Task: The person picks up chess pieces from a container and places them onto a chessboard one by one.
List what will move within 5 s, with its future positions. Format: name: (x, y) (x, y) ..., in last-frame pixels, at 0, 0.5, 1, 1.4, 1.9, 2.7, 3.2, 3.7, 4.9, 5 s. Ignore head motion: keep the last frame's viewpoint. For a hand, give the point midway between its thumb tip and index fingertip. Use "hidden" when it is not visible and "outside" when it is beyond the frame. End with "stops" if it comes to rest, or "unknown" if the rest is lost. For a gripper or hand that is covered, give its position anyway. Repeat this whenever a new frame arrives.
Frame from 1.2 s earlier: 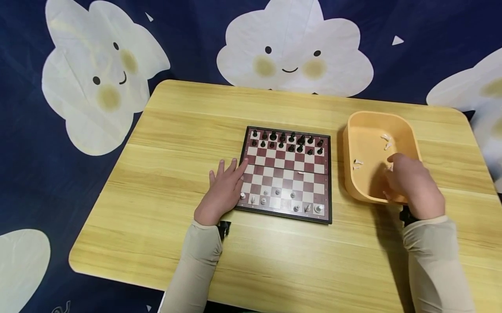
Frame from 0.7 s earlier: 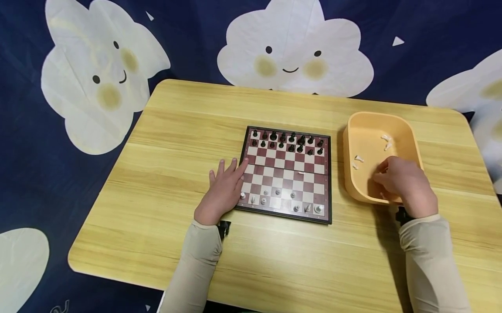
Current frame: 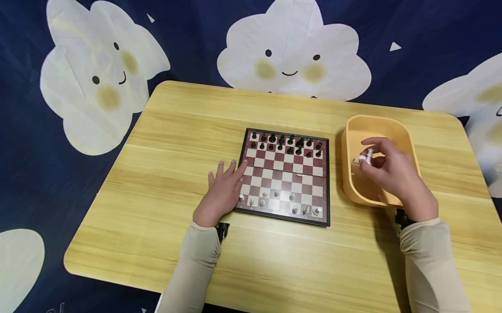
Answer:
white chess queen: (365, 158) (363, 158) (360, 159) (359, 160) (359, 165) (356, 170) (357, 171) (357, 168) (363, 149) (360, 149)
white chess king: (369, 155) (369, 152) (367, 154) (366, 153) (366, 159) (368, 166) (368, 166) (364, 165) (356, 167) (356, 167)
right hand: (363, 153) (361, 152) (361, 151) (361, 150) (359, 159) (357, 171) (358, 170) (357, 168) (366, 148) (363, 148)

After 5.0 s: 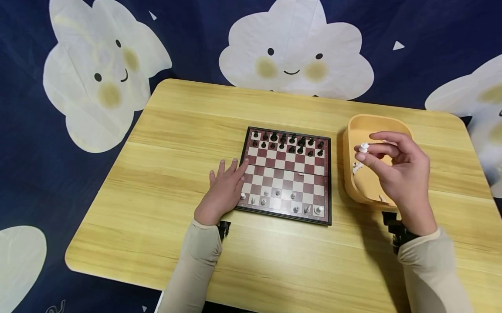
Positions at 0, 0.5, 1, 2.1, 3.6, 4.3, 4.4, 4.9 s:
white chess queen: (362, 149) (325, 172) (296, 187) (279, 202) (275, 202) stops
right hand: (365, 147) (329, 170) (295, 187) (280, 202) (274, 203) (273, 201) (276, 199) (367, 153)

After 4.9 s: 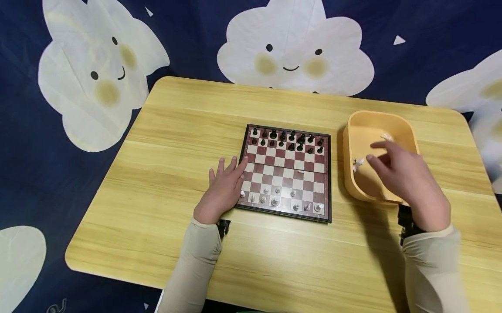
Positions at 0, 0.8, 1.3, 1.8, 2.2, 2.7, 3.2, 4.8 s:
white chess king: (359, 163) (358, 165) (368, 154) (367, 150) (362, 150) (352, 155) (316, 175) (286, 199)
right hand: (367, 150) (358, 170) (368, 147) (366, 148) (363, 148) (353, 152) (316, 173) (287, 199)

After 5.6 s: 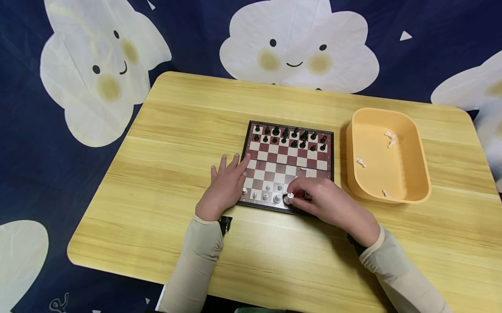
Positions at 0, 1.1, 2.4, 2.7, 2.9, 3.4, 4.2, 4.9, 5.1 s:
white chess pawn: (389, 134) (389, 134) hidden hidden (384, 123) (354, 158) (321, 184) (321, 193) (321, 194)
white chess pawn: (391, 143) (391, 143) hidden hidden (379, 134) (364, 169) hidden hidden hidden
right hand: (289, 198) (315, 192) (394, 144) unknown

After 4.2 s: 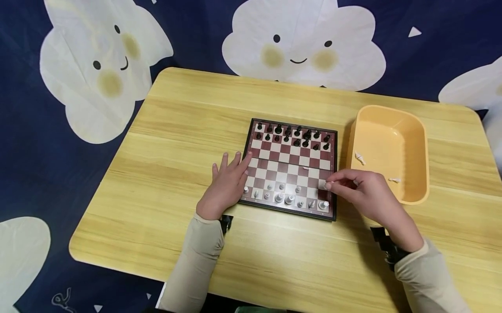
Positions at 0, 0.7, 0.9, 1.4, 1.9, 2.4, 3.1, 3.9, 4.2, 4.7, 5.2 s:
white chess pawn: hidden hidden hidden hidden (342, 177) (342, 172) (316, 185) (312, 193) stops
right hand: (328, 186) (327, 193) (324, 195) (332, 184) (337, 179) (338, 173) (319, 186) (312, 194) (326, 182) (399, 170) (393, 181)

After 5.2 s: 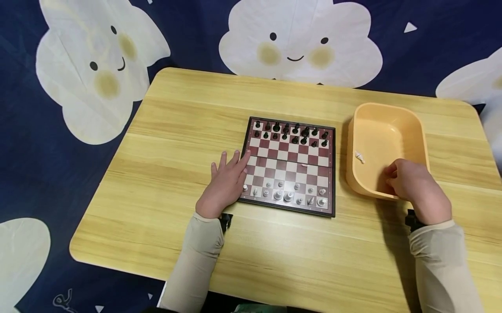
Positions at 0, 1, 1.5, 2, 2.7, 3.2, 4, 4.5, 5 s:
white chess pawn: hidden (320, 176) (294, 182) (290, 184) stops
white chess pawn: (359, 157) (359, 157) (359, 157) (359, 157) (359, 157) (359, 157) (363, 152) (367, 142) (392, 123)
yellow plastic container: (387, 151) (387, 151) (387, 151) (387, 151) (387, 151) (387, 151) (387, 151) (389, 156) (382, 174)
right hand: (391, 177) (323, 176) (297, 180) (291, 185) (294, 185) (298, 185) (359, 152) (363, 144) (394, 119)

